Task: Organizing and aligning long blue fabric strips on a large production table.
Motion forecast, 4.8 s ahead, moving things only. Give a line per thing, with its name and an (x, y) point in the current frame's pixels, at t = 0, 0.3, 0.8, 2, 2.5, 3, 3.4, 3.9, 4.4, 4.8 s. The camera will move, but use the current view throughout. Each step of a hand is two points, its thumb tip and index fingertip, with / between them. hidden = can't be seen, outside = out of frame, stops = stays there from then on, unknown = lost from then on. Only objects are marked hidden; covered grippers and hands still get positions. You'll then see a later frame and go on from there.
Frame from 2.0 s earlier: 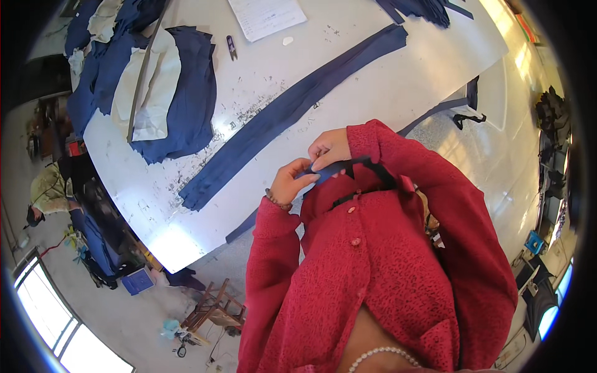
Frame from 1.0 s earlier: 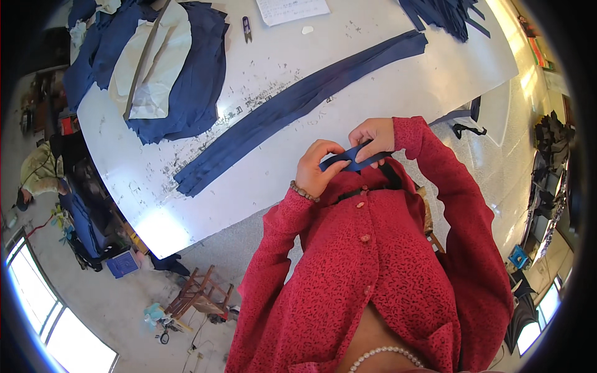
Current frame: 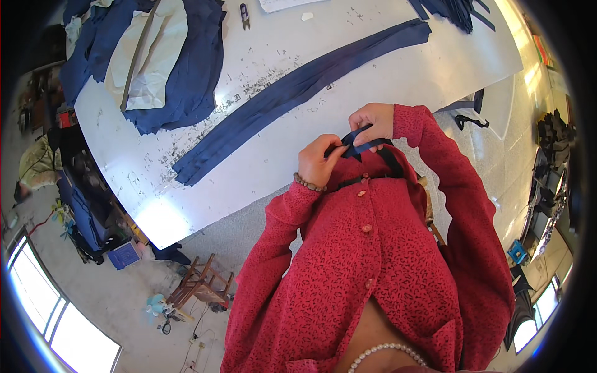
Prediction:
long blue fabric strip: (347, 144) (347, 144) (349, 153) (359, 165) (342, 117) (364, 102) (323, 103) (314, 90) (313, 99) (302, 86)
long blue fabric strip: hidden hidden hidden (469, 118) (437, 133) (423, 77) (421, 60) (418, 64) (424, 61) (398, 88)
left hand: (344, 150)/(338, 145) (346, 151)/(337, 145) (349, 161)/(339, 159) (358, 157)/(352, 174) (329, 104)/(324, 119) (307, 180)/(307, 183) (223, 183)/(220, 186) (215, 174)/(212, 169) (204, 171)/(201, 162) (338, 108)/(329, 86)
right hand: (358, 143)/(360, 140) (359, 148)/(359, 142) (364, 148)/(364, 138) (340, 111)/(346, 114) (329, 140)/(335, 119) (420, 39)/(417, 37) (430, 40)/(430, 40) (419, 45)/(427, 50) (432, 44)/(440, 51) (343, 63)/(338, 64)

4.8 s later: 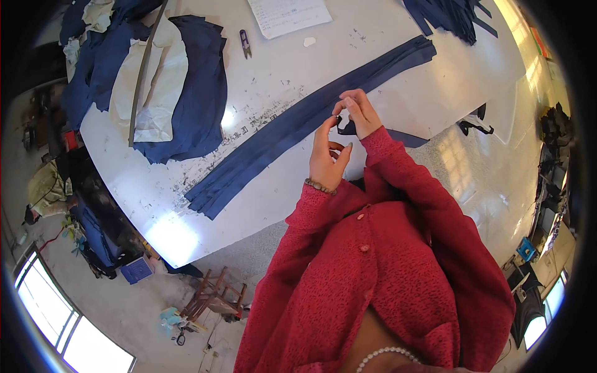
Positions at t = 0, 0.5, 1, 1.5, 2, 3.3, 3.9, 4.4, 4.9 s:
long blue fabric strip: (403, 139) (326, 187) (338, 214) (324, 198) (356, 190) (358, 187) (363, 195) (369, 189) (331, 170)
left hand: (344, 148)/(334, 126) (219, 198)/(217, 190) (238, 211)/(223, 196) (243, 216)/(240, 220) (356, 190)/(355, 177) (351, 182)/(352, 180) (361, 190)/(358, 185) (371, 198)/(359, 208) (327, 172)/(327, 172)
right hand: (348, 100)/(343, 100) (328, 156)/(331, 164) (334, 204)/(335, 193) (388, 185)/(388, 177) (377, 186)/(376, 181) (374, 168)/(374, 158) (345, 166)/(352, 172) (355, 142)/(364, 146) (370, 170)/(375, 149)

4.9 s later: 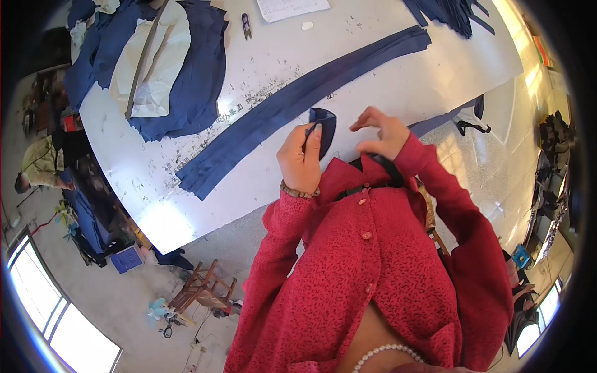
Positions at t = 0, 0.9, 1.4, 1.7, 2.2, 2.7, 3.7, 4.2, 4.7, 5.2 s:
long blue fabric strip: (322, 129) (323, 110) (320, 102) (320, 88) hidden hidden hidden hidden hidden hidden
long blue fabric strip: (434, 122) (443, 66) (440, 67) (409, 106) (314, 124) (287, 173) (307, 132) (309, 118) (306, 152) (300, 182)
left hand: (318, 132)/(318, 134) (221, 191)/(217, 192) (213, 171)/(202, 161) (322, 125)/(312, 104) (280, 125)/(276, 117) (179, 223)/(176, 222) (202, 189)/(199, 189) (209, 160)/(201, 157) (259, 162)/(257, 165) (256, 174)/(250, 162)
right hand: (364, 138)/(369, 119) (443, 41)/(445, 52) (444, 47)/(445, 54) (362, 67)/(361, 70) (328, 118)/(332, 121) (375, 137)/(379, 131) (365, 88)/(368, 83) (346, 106)/(350, 101) (355, 143)/(357, 136) (339, 158)/(340, 149)

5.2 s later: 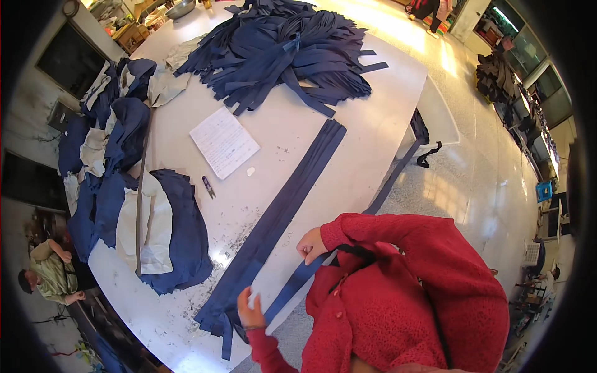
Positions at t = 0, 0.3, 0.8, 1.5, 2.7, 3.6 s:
long blue fabric strip: (285, 294) (308, 271) (313, 265) (310, 262) (311, 259) (325, 277)
left hand: (257, 302)/(249, 294) (303, 265)/(298, 257) (312, 266)/(304, 260) (309, 267)/(303, 264) (309, 273)/(303, 271) (324, 264)/(323, 268)
right hand: (309, 265)/(308, 258) (307, 259)/(307, 253) (308, 257)/(309, 252) (306, 261)/(306, 256) (315, 243)/(313, 238) (299, 256)/(307, 258)

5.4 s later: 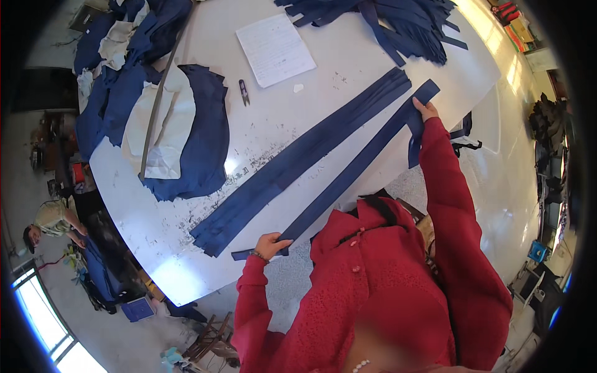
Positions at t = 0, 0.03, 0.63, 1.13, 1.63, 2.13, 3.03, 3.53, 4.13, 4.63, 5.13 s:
long blue fabric strip: (350, 174) (350, 176) (314, 166) (298, 179) (289, 177) hidden hidden hidden hidden hidden hidden
long blue fabric strip: (414, 145) (415, 146) (404, 117) (412, 109) (364, 152) (332, 197) (284, 219) (308, 231) (322, 227) (315, 224) (309, 222)
left hand: (293, 241)/(290, 243) (287, 245)/(283, 247) (235, 245)/(233, 245) (224, 248)/(222, 247) (278, 196)/(261, 184) (327, 192)/(320, 180) (211, 248)/(203, 241) (287, 237)/(269, 221) (315, 227)/(314, 225) (302, 228)/(301, 228) (293, 225)/(294, 226)
right hand: (412, 97)/(409, 97) (412, 97)/(411, 98) (401, 90)/(408, 91) (408, 88)/(417, 91) (359, 116)/(358, 116) (318, 164)/(317, 159) (335, 195)/(337, 191) (322, 221)/(323, 217) (322, 219)/(324, 217) (321, 212)/(324, 211) (321, 210)/(324, 208)

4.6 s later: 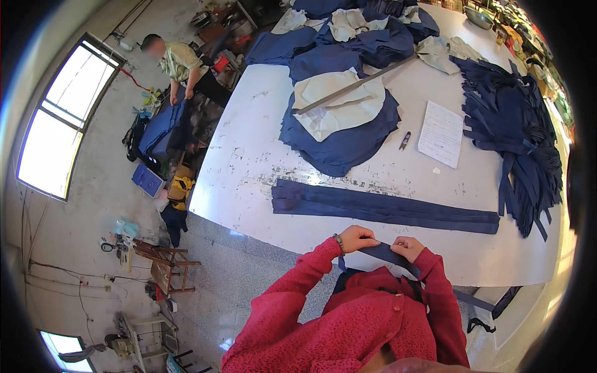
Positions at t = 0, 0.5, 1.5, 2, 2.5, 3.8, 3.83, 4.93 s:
long blue fabric strip: (382, 253) (380, 248) (371, 236) (376, 237) (392, 234) (417, 256) (418, 257) (392, 251)
left hand: (376, 244)/(373, 246) (373, 237)/(370, 240) (335, 207)/(325, 210) (274, 200)/(264, 203) (375, 223)/(377, 212) (422, 266)/(425, 256) (423, 267)/(426, 257) (432, 267)/(429, 262)
right hand: (393, 249)/(393, 252) (394, 248)/(394, 250) (418, 249)/(419, 252) (458, 239)/(458, 248) (436, 226)/(436, 237) (434, 261)/(434, 260) (436, 261)/(435, 260) (440, 263)/(440, 262)

